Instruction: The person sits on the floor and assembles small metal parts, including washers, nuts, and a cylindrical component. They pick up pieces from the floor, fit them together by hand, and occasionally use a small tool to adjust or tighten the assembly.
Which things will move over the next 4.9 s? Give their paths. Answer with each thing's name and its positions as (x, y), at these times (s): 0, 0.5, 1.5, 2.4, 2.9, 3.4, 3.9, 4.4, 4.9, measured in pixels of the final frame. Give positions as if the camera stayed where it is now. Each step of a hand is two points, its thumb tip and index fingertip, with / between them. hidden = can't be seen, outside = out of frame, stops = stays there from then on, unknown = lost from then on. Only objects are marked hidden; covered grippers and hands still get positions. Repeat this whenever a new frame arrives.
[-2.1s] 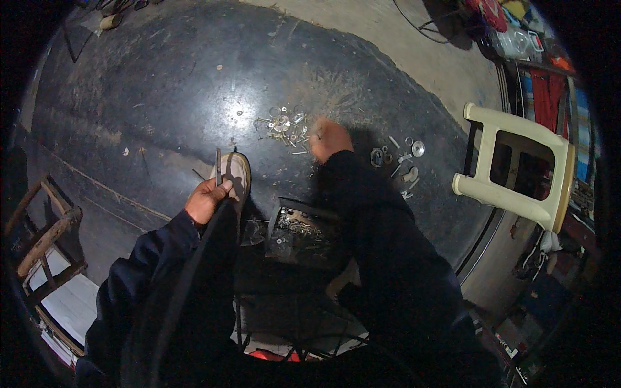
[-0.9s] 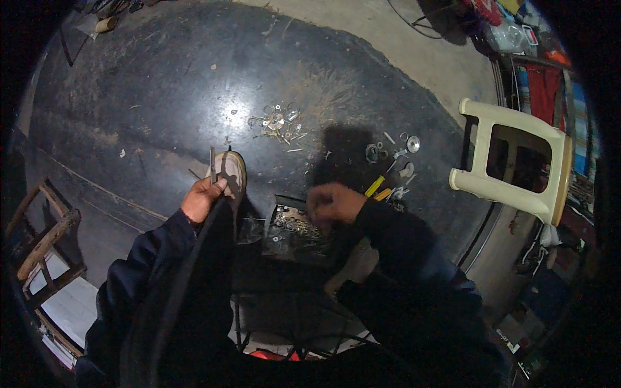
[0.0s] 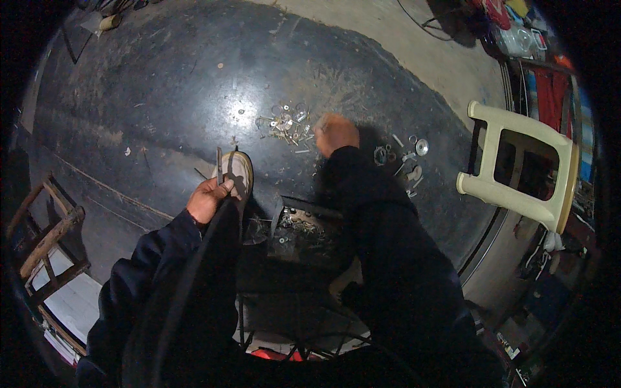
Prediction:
right hand: (317, 129)/(325, 125) (320, 130)/(325, 129) (316, 141)/(309, 138) (307, 212)/(307, 213) (325, 176)/(329, 172) (302, 145)/(304, 139) (293, 147)/(298, 142) (301, 146)/(304, 139) (298, 147)/(300, 145)

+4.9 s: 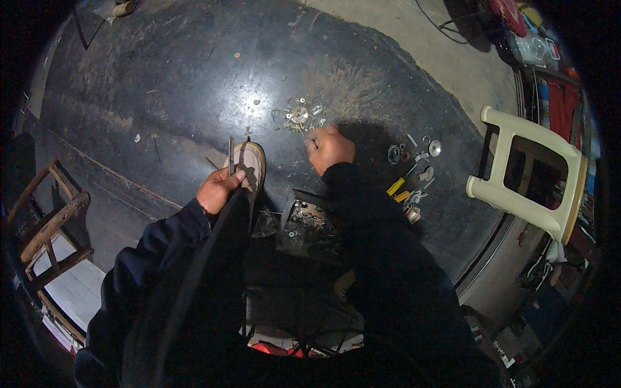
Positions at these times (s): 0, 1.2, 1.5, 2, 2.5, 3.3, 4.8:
right hand: (311, 141)/(314, 139) (320, 132)/(320, 124) (309, 134)/(312, 124) (305, 124)/(311, 118) (315, 126)/(323, 123) (321, 222)/(318, 216) (335, 131)/(341, 128)

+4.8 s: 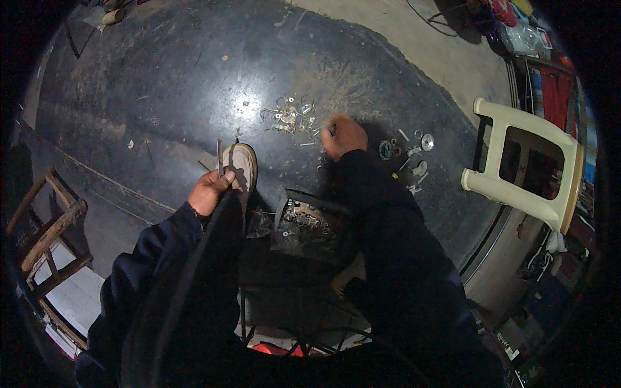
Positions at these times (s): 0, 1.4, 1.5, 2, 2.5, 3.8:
thin dark metal rod: (220, 159) (220, 158) (221, 158) (223, 154) (215, 121) (257, 99)
left hand: (230, 172)/(238, 180) (230, 172)/(239, 177) (231, 172)/(240, 177) (232, 167)/(237, 176) (224, 135)/(224, 145) (256, 160)/(234, 176)
right hand: (325, 129)/(331, 125) (327, 141)/(332, 136) (327, 163)/(331, 157) (344, 232)/(346, 227) unknown

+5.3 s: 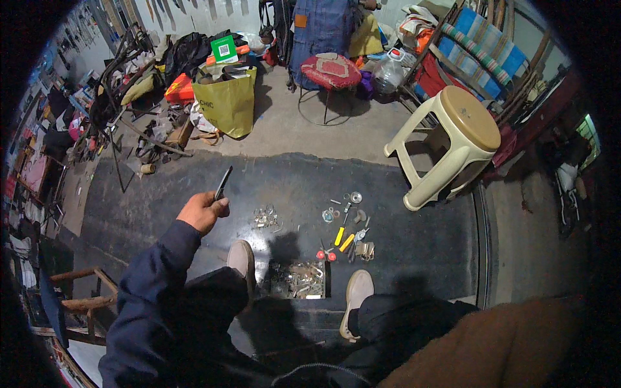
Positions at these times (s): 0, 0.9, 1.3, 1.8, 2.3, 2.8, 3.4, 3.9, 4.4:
thin dark metal rod: (223, 183) (224, 184) (226, 183) (226, 183) (225, 180) (217, 171) (185, 156) (165, 164) (159, 172)
left hand: (225, 200)/(221, 210) (226, 200)/(222, 210) (226, 200)/(222, 209) (227, 199)/(224, 208) (226, 198)/(222, 208) (222, 189)/(219, 198) (187, 167)/(193, 180) (167, 176)/(175, 184) (160, 177)/(170, 184)
right hand: outside outside outside outside outside (342, 245)/(350, 240) (343, 259)/(344, 259) (338, 241)/(337, 240) (336, 214)/(338, 214)

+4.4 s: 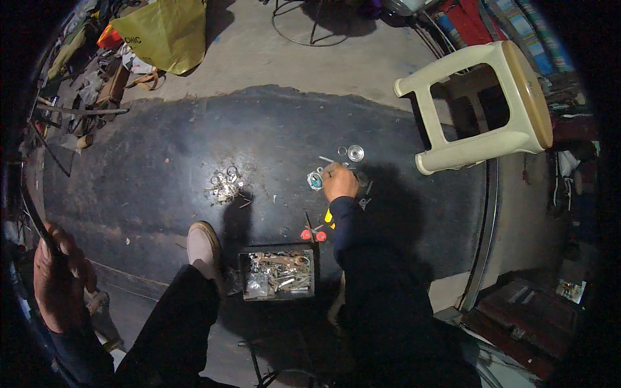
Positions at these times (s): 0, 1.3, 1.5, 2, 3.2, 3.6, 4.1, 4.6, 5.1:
thin dark metal rod: (41, 228) (42, 218) (69, 207) outside outside outside (246, 375) (258, 369) (305, 379)
small silver ring washer: hidden (330, 172) (318, 167) outside outside outside outside (312, 383) (354, 382)
left hand: (45, 237)/(62, 234) (46, 233)/(63, 223) (77, 243)/(102, 243) outside outside outside outside/(296, 384) (300, 385)/(306, 372) outside/(325, 376)
right hand: (325, 171)/(328, 171) (337, 172)/(333, 173) (332, 163)/(324, 168) outside outside (385, 384)/(369, 378) (476, 248)/(473, 249) (422, 322)/(397, 318) (367, 375)/(351, 371)

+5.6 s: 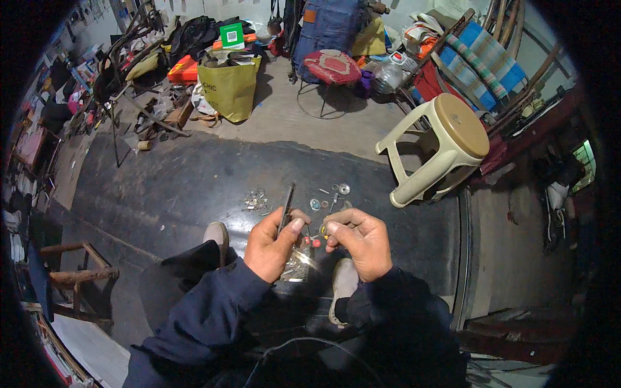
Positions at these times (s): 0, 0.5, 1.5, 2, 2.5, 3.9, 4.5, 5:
thin dark metal rod: (286, 210) (289, 217) (288, 218) (292, 217) (289, 216) (286, 216) (283, 220) (287, 234)
small silver ring washer: (325, 230) (311, 231) (311, 231) (310, 227) (309, 232) (309, 233) (308, 238) (308, 249)
left hand: (303, 223)/(307, 219) (303, 233)/(304, 235) (302, 232)/(305, 236) (303, 231)/(309, 232) (300, 229)/(309, 233) (299, 229)/(307, 234) (301, 237)/(298, 235) (300, 249)/(296, 248)
right hand: (330, 226)/(325, 225) (322, 226)/(315, 224) (321, 231)/(312, 223) (320, 229)/(316, 225) (323, 228)/(316, 231) (323, 230)/(316, 232) (318, 235)/(314, 242) (316, 247)/(315, 257)

